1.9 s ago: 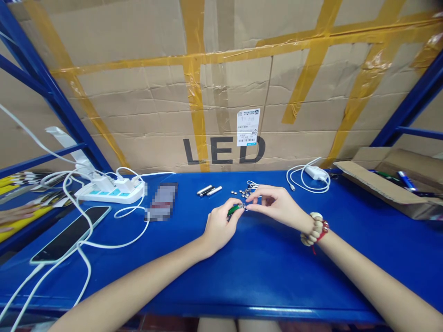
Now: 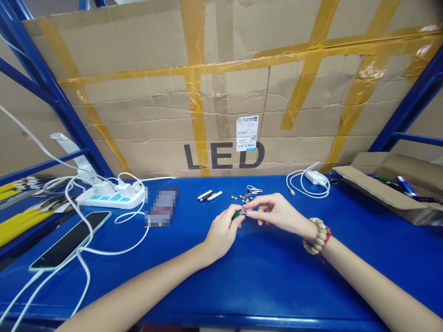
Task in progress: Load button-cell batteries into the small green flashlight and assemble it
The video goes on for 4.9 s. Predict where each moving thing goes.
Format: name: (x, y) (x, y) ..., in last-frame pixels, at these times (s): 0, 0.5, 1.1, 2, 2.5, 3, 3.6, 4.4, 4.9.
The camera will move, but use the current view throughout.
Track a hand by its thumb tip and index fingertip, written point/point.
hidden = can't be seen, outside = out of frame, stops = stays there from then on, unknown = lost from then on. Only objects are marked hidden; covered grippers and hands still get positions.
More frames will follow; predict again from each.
small green flashlight: (237, 214) (240, 216) (239, 217) (239, 217) (244, 226) (238, 225) (238, 225) stops
silver flashlight end cap: (244, 212) (246, 215) (246, 214) (244, 215) (246, 226) (242, 221) (244, 220) stops
left hand: (242, 214)/(246, 214) (243, 218)/(247, 219) (244, 217)/(247, 218) (244, 217)/(246, 222) (249, 229)/(248, 234) (242, 223)/(248, 227) stops
right hand: (247, 214)/(242, 209) (249, 217)/(248, 215) (248, 215)/(245, 213) (249, 214)/(243, 213) (247, 225)/(247, 227) (241, 223)/(242, 219) (244, 222)/(245, 220) (244, 224)/(245, 223) (243, 225)/(246, 224)

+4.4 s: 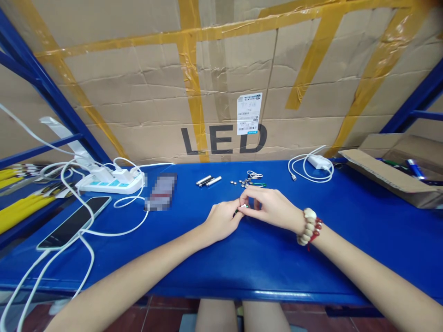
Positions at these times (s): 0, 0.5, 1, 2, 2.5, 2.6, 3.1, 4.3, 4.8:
small green flashlight: (237, 210) (237, 212) (236, 211) (237, 201) (233, 202) (233, 201) (239, 202) (234, 198) (236, 202)
silver flashlight end cap: (244, 206) (244, 206) (243, 207) (243, 196) (243, 196) (243, 196) (244, 201) (243, 196) (243, 200)
left hand: (241, 209)/(246, 210) (242, 209)/(246, 211) (241, 211)/(246, 213) (242, 200)/(244, 204) (242, 199)/(243, 198) (242, 199)/(245, 196) (243, 202)/(248, 201) (239, 196)/(244, 195) (241, 202)/(246, 202)
right hand: (242, 208)/(244, 207) (241, 208)/(244, 208) (241, 209)/(244, 208) (244, 191)/(246, 193) (245, 190)/(245, 192) (244, 194)/(244, 194) (245, 202)/(246, 201) (246, 196)/(242, 194) (246, 199)/(244, 201)

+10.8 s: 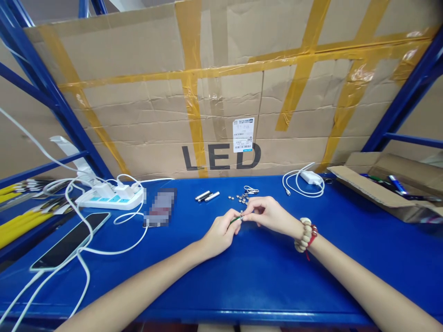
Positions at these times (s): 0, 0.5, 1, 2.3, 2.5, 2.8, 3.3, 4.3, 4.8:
left hand: (241, 218)/(241, 225) (239, 215)/(241, 219) (239, 214)/(243, 216) (239, 216)/(243, 219) (240, 220)/(244, 222) (240, 221)/(244, 221) (237, 219)/(243, 218) stops
right hand: (241, 217)/(244, 220) (239, 212)/(242, 214) (239, 211)/(240, 211) (241, 213)/(243, 215) (243, 218)/(246, 219) (242, 221)/(250, 222) (237, 218)/(252, 220) (244, 220)/(244, 225) (240, 224)/(246, 226)

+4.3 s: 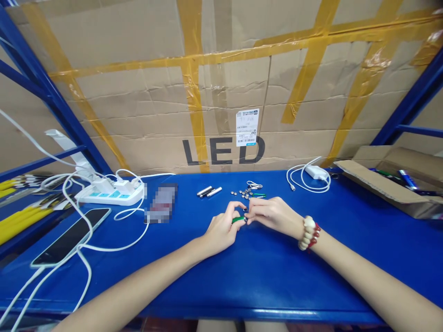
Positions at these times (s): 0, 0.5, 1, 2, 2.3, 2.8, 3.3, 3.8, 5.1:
small green flashlight: (238, 219) (239, 220) (238, 217) (233, 212) stops
left hand: (241, 219)/(245, 209) (241, 220)/(246, 212) (243, 217)/(246, 209) (241, 208)/(245, 208) (242, 209)/(246, 210) stops
right hand: (248, 216)/(248, 221) (244, 220)/(249, 222) (242, 215)/(250, 219) (254, 198)/(249, 186) (249, 201)/(244, 191) (252, 196)/(251, 195) (252, 199)/(248, 193) (244, 204)/(241, 187) (248, 204)/(243, 198)

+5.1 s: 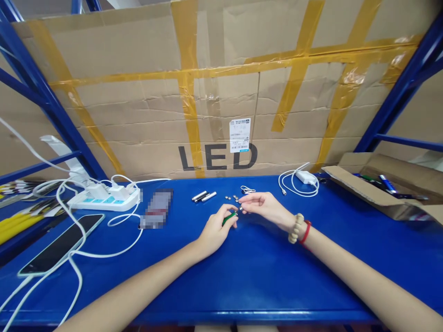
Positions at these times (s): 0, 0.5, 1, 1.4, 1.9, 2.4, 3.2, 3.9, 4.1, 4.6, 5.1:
small green flashlight: (228, 218) (231, 219) (237, 226) (236, 226) (233, 221) (235, 222) (230, 223) (230, 220) (230, 218) stops
silver button-cell battery: (241, 207) (242, 214) (244, 226) (242, 225) (239, 220) (244, 221) (239, 223) hidden hidden hidden hidden
left hand: (237, 215)/(240, 213) (240, 217)/(242, 218) (241, 227)/(244, 230) (241, 227)/(242, 232) (238, 222)/(244, 224) (241, 221)/(245, 224) (239, 223)/(242, 215) (238, 216)/(240, 216) stops
right hand: (241, 207)/(237, 202) (242, 215)/(238, 210) (243, 227)/(245, 230) (239, 226)/(249, 238) (239, 221)/(246, 230) (244, 222)/(244, 221) (238, 223)/(243, 234) (240, 216)/(239, 212) (240, 215)/(237, 210) (240, 216)/(240, 215) (241, 218)/(242, 216)

